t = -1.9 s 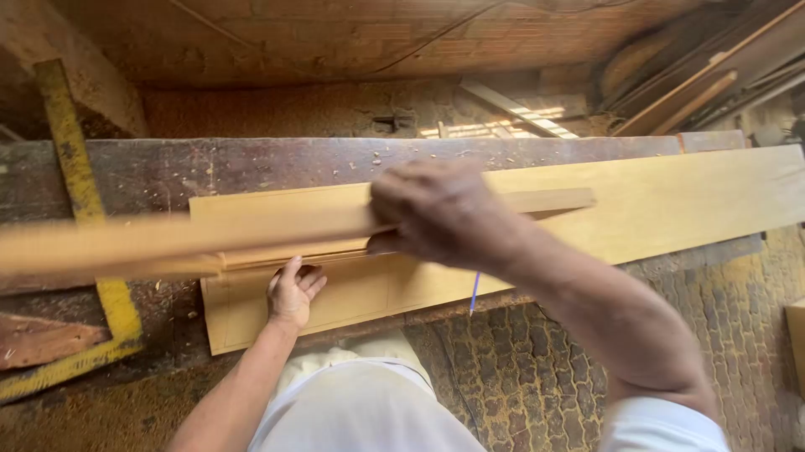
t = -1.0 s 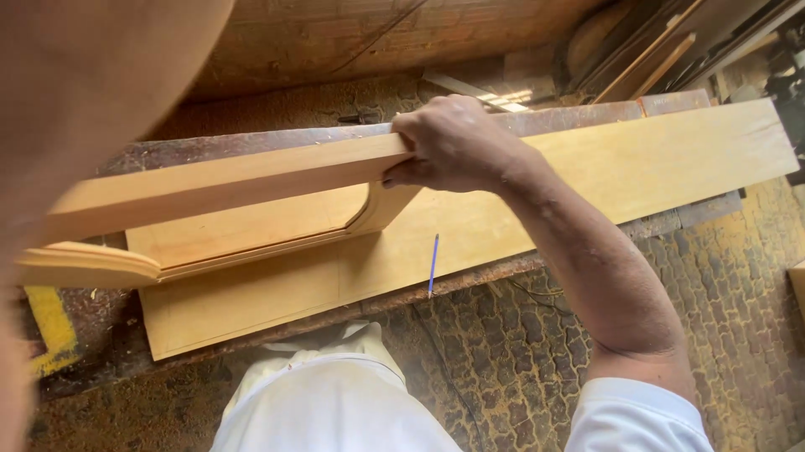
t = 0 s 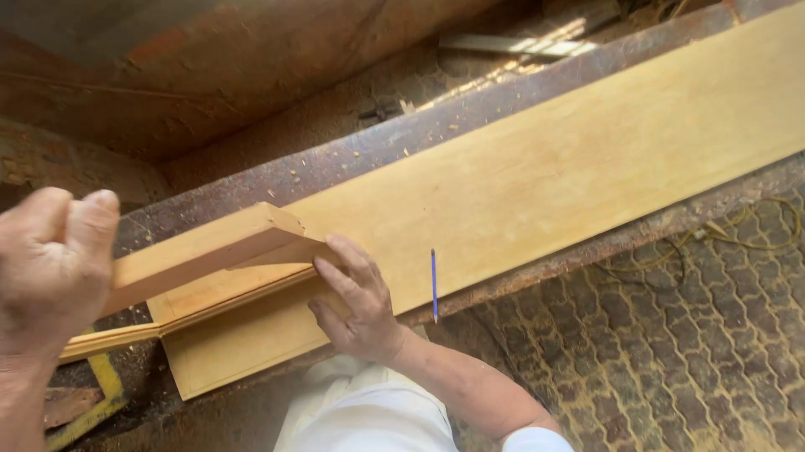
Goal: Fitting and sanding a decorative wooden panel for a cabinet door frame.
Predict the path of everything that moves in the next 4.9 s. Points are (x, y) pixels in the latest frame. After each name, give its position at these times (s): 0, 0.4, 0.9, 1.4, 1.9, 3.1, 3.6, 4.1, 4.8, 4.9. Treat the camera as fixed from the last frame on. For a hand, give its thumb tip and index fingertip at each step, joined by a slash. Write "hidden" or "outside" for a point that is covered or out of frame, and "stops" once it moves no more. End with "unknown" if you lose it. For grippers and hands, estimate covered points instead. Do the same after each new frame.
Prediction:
arched wooden cabinet door frame: (208, 282) (200, 282) (164, 277) (223, 256) (210, 291) outside outside (131, 398) (298, 260) (295, 258)
left hand: (100, 201)/(92, 251) (57, 218)/(80, 274) (142, 289)/(66, 284) (132, 310)/(98, 298) (16, 322)/(27, 243) unknown
right hand: (315, 298)/(324, 252) (349, 272)/(371, 233) (371, 294)/(371, 288) (379, 280)/(391, 262) (416, 303)/(399, 299) outside outside/(226, 450) (310, 345)/(305, 351) (367, 341)/(364, 333) (363, 339)/(361, 330)

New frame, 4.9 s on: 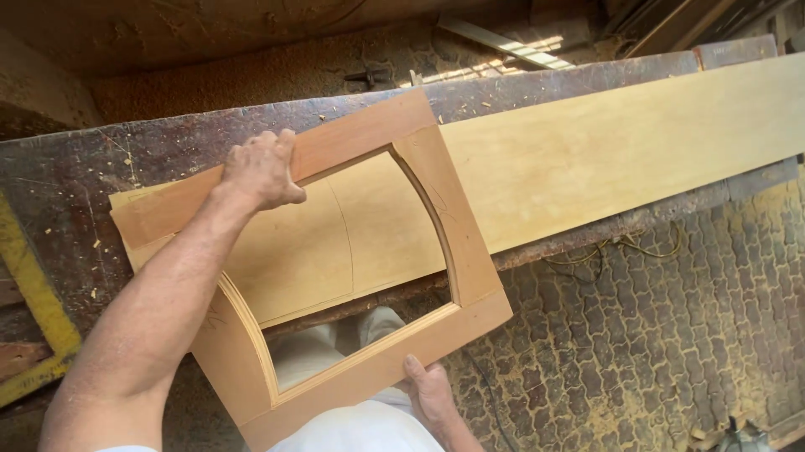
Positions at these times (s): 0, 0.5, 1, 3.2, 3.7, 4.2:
arched wooden cabinet door frame: (327, 270) (323, 286) (340, 280) (583, 227) (635, 196) (635, 196)
left hand: (296, 197)/(283, 148) (266, 219)/(230, 174) (273, 220)/(215, 189) (514, 341)/(493, 326) outside (320, 422)/(311, 411)
right hand: (410, 357)/(399, 346) (411, 338)/(397, 334) (429, 336)/(416, 330) unknown

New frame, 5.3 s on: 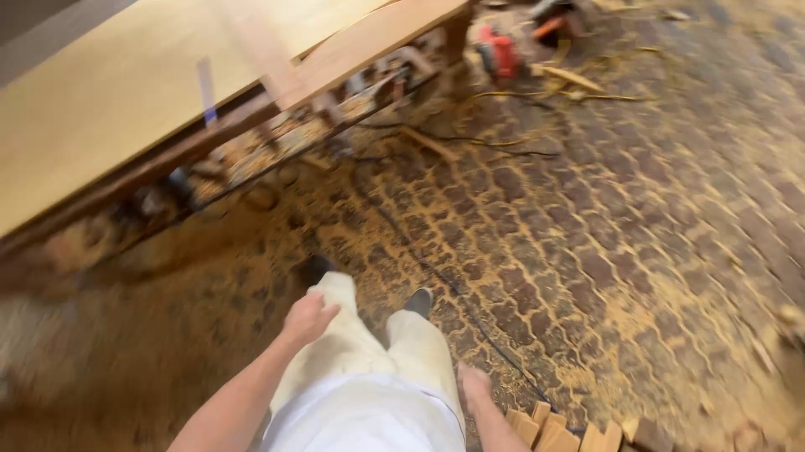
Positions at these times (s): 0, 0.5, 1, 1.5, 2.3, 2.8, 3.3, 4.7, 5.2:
left hand: (336, 310)/(321, 308) (320, 362)/(309, 363) outside outside outside outside/(259, 443) (270, 425)/(266, 421) (305, 300)/(318, 297) unknown
right hand: (460, 365)/(460, 374) (488, 332)/(481, 345) unknown

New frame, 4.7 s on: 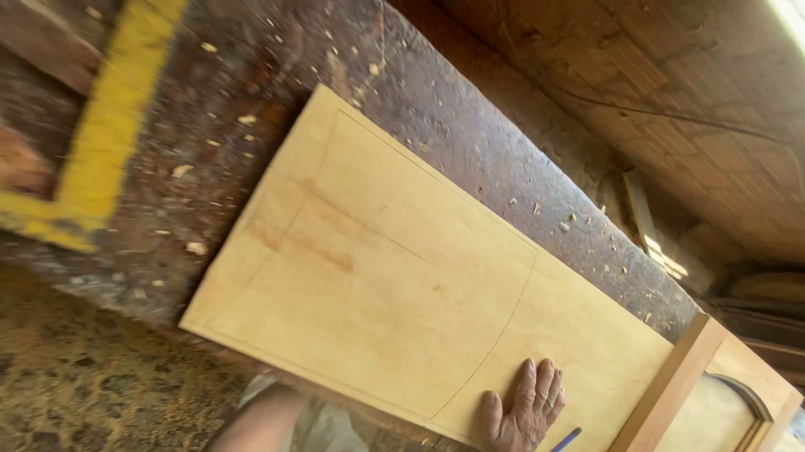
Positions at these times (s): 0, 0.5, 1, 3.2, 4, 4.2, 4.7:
teal angle grinder with sanding disc: hidden hidden outside (385, 250) (471, 172) (468, 164) (459, 186)
black power cord with plug: hidden hidden hidden hidden hidden (303, 291) outside
right hand: (490, 391)/(535, 365) (495, 380)/(540, 353) outside (322, 415)/(346, 381) outside outside outside

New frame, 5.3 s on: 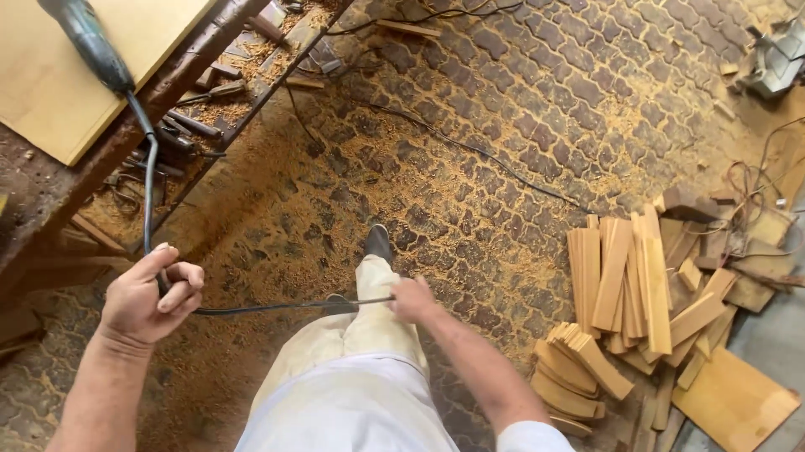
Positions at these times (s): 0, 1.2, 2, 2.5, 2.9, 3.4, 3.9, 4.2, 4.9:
black power cord with plug: (208, 310) (319, 240) (269, 284) (286, 226) (264, 216) (295, 129) (196, 53) (215, 72) (291, 6)
yellow extension socket box: hidden hidden (297, 113) (297, 113) (297, 113) (297, 113) outside outside (381, 7)
left hand: (167, 248)/(175, 273) (347, 265)/(346, 290) (43, 358)/(68, 355) (211, 333)/(201, 337) (342, 204)/(338, 215) (321, 98)/(317, 104) outside (301, 1)/(299, 10) (336, 81)/(323, 107)
right hand: (384, 304)/(393, 309) (329, 400)/(289, 302) (448, 254)/(452, 262) (322, 270)/(321, 254) (297, 300)/(298, 299) (348, 208)/(345, 204) (333, 76)/(334, 75) (348, 64)/(362, 60) (377, 47)/(402, 26)

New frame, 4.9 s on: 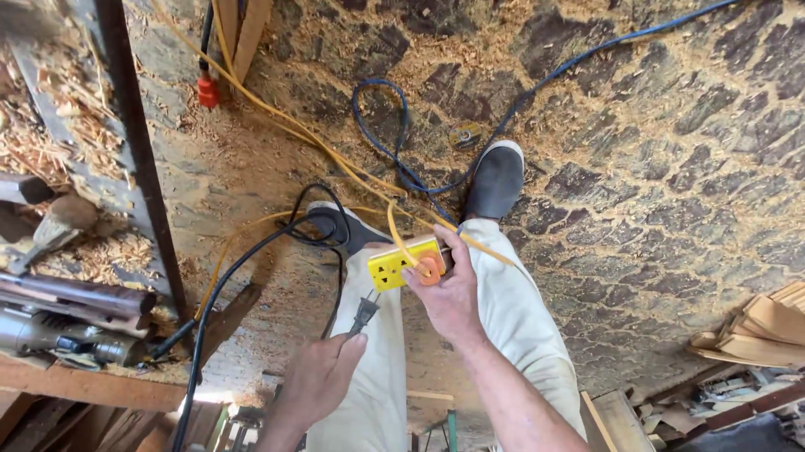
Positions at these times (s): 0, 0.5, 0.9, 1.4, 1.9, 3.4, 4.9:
black power cord with plug: (283, 239) (271, 245) (266, 250) (249, 267) (252, 276) (278, 416) hidden
yellow extension socket box: (405, 265) (390, 276) (393, 276) (368, 294) (368, 286) (311, 288) hidden
left hand: (357, 334)/(346, 362) (361, 322)/(340, 343) (381, 320)/(377, 355) (363, 344)/(368, 373) (359, 334)/(365, 363) (326, 345)/(304, 339) outside
right hand: (404, 276)/(432, 230) (384, 295)/(413, 233) (391, 286)/(420, 239) (367, 313)/(370, 276) (360, 314)/(361, 279) (417, 447)/(417, 412) (415, 442)/(421, 406)

